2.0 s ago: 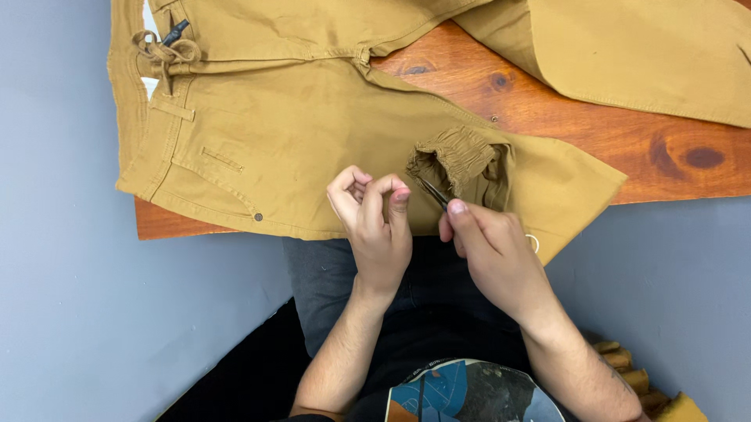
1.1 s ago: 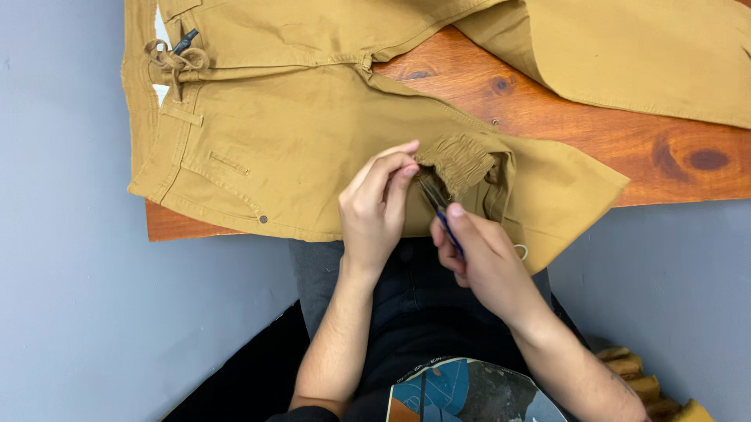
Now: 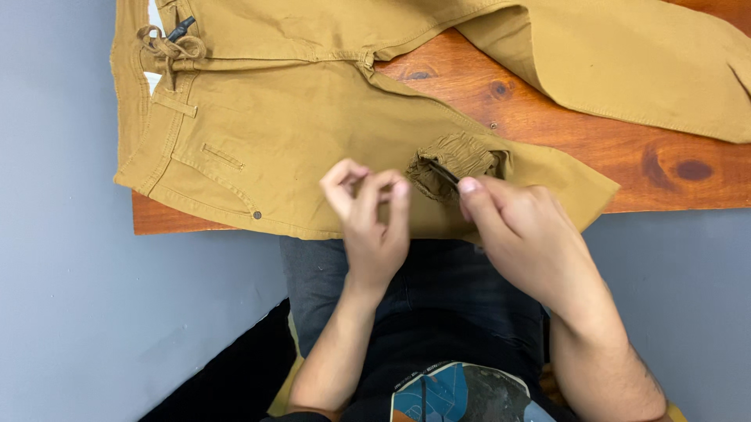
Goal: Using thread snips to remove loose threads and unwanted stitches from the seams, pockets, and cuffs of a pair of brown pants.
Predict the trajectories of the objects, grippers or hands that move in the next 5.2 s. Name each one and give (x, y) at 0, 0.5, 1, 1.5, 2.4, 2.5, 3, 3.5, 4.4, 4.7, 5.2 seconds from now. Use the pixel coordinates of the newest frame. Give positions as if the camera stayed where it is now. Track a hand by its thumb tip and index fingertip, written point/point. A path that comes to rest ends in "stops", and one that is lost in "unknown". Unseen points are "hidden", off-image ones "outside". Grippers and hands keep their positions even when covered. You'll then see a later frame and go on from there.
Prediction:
brown jogger pants: (365, 64) (365, 64) (365, 64) (365, 64) (373, 62) (371, 61) (368, 57) (369, 58) (385, 51) (380, 53) (374, 60)
blue thread snips: (455, 182) (450, 285) (474, 271) (489, 261) (526, 179) (537, 182) (559, 175) (566, 152) (689, 201) outside outside
left hand: (403, 183)/(400, 186) (319, 289)/(274, 268) (365, 269)/(361, 250) (266, 267)/(272, 255) (449, 148)/(467, 136) (471, 165)/(483, 129) (503, 211)/(480, 163) (441, 160)/(440, 134) (550, 187)/(595, 151) (571, 175)/(595, 145) (514, 134)/(516, 119)
right hand: (466, 180)/(476, 225) (462, 279)/(488, 310) (488, 267)/(488, 305) (504, 256)/(491, 284) (473, 190)/(497, 153) (474, 187)/(504, 140) (496, 177)/(516, 144) (571, 168)/(494, 136) (606, 197)/(626, 194) outside outside

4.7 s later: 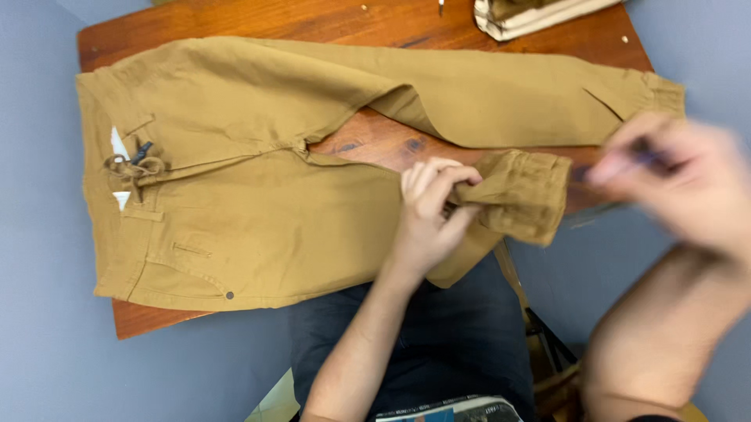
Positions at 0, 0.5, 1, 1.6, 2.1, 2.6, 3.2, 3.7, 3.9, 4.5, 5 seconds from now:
blue thread snips: (645, 157) (386, 1) (394, 15) stops
left hand: (471, 206)/(477, 182) (418, 185)/(419, 172) (276, 208)/(246, 191) (258, 252)/(257, 247) (287, 250)/(264, 236) (317, 228)/(318, 181) (387, 252)/(394, 201) (407, 230)/(410, 204) (396, 216)/(396, 232) (414, 242)/(408, 268) (394, 242)/(369, 199)
right hand: (598, 158)/(609, 163) (389, 12)/outside (432, 60)/(448, 45) (622, 127)/(683, 104) unknown

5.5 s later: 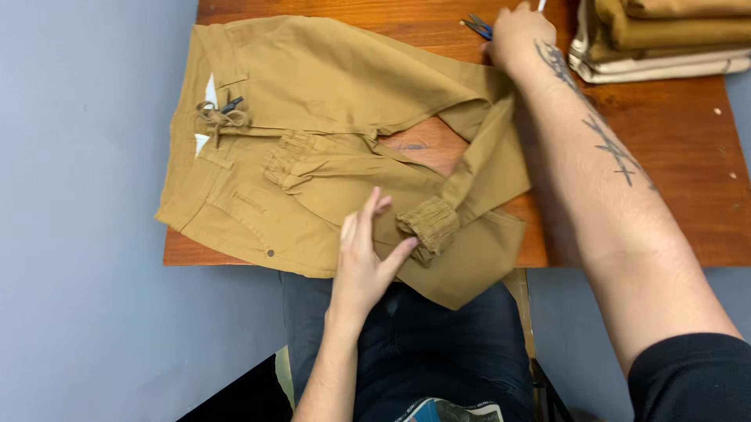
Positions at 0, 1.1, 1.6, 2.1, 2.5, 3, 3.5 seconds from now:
blue thread snips: (482, 29) (438, 243) (445, 272) (441, 269) (444, 272) (483, 257) (477, 240)
left hand: (411, 239)/(376, 189) (373, 218)/(379, 223) (400, 265)/(404, 277) (419, 292)/(423, 303) (421, 297)/(425, 306) (292, 306)/(297, 321) (356, 325)/(353, 318)
right hand: (482, 47)/(505, 23) (404, 252)/(414, 217) (455, 259)/(466, 309) (450, 260)/(470, 303) (451, 260)/(477, 301) (495, 257)/(482, 284) (439, 245)/(453, 244)

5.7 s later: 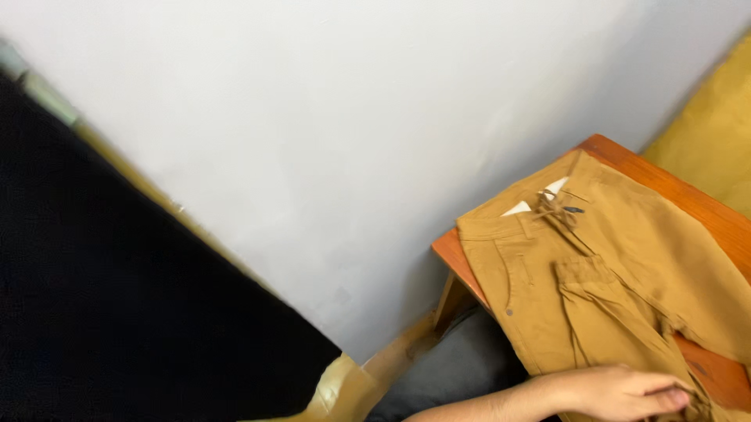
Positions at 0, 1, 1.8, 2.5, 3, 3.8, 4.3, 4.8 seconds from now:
brown jogger pants: (669, 326) (658, 337) (672, 353) outside outside (738, 336) (723, 332) (729, 337)
left hand: (685, 400)/(690, 400) (612, 389)/(621, 381) (688, 415)/outside outside outside outside outside/(716, 410) outside

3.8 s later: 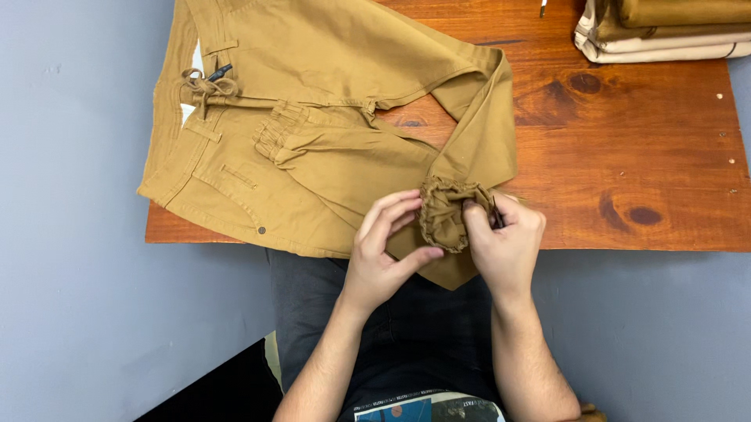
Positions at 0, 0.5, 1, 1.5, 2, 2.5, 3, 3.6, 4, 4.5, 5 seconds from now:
blue thread snips: (498, 218) (477, 222) (496, 217) (473, 223) (444, 227) (439, 238) (462, 238) (397, 227) (411, 238) (405, 239) (390, 240)
left hand: (443, 252)/(420, 200) (412, 230)/(406, 176) (443, 241)/(417, 186) (408, 218)/(386, 180) (384, 223)/(383, 219) (360, 222)/(356, 225) (249, 228)/(244, 234) (360, 237)/(348, 216) (339, 221)/(332, 224) (341, 217)/(334, 224) (335, 230)/(333, 232)
right hand: (470, 201)/(482, 234) (458, 196)/(469, 231) (467, 203)/(483, 253) (434, 209)/(433, 200) (406, 215)/(403, 212) (425, 234)/(416, 224) (429, 238)/(435, 229) (366, 229)/(360, 213) (383, 236)/(383, 235) (381, 239)/(384, 240) (400, 229)/(389, 261)

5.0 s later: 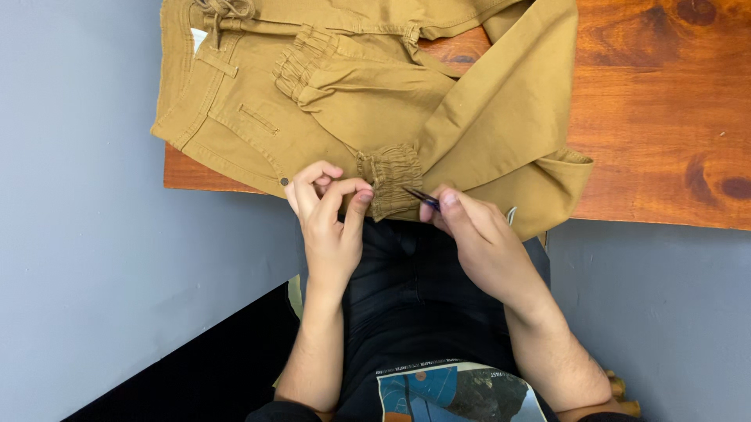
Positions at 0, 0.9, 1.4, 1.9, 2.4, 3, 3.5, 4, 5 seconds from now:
blue thread snips: (432, 202) (393, 207) (389, 210) (387, 208) (450, 205) (450, 187) (451, 195) (435, 202) (392, 206)
left hand: (368, 187)/(365, 189) (372, 201)/(369, 205) (375, 209)/(373, 211) (376, 213)/(375, 216) (243, 268)/(233, 254) (385, 203)/(374, 204) (359, 205)/(366, 213) (375, 193)/(373, 194) (379, 205)/(380, 209)
right hand: (445, 190)/(428, 225) (405, 202)/(411, 240) (402, 210)/(409, 244) (403, 205)/(412, 246) (463, 191)/(453, 230) (459, 184)/(440, 217) (468, 186)/(446, 224) (455, 190)/(438, 233) (407, 206)/(414, 240)

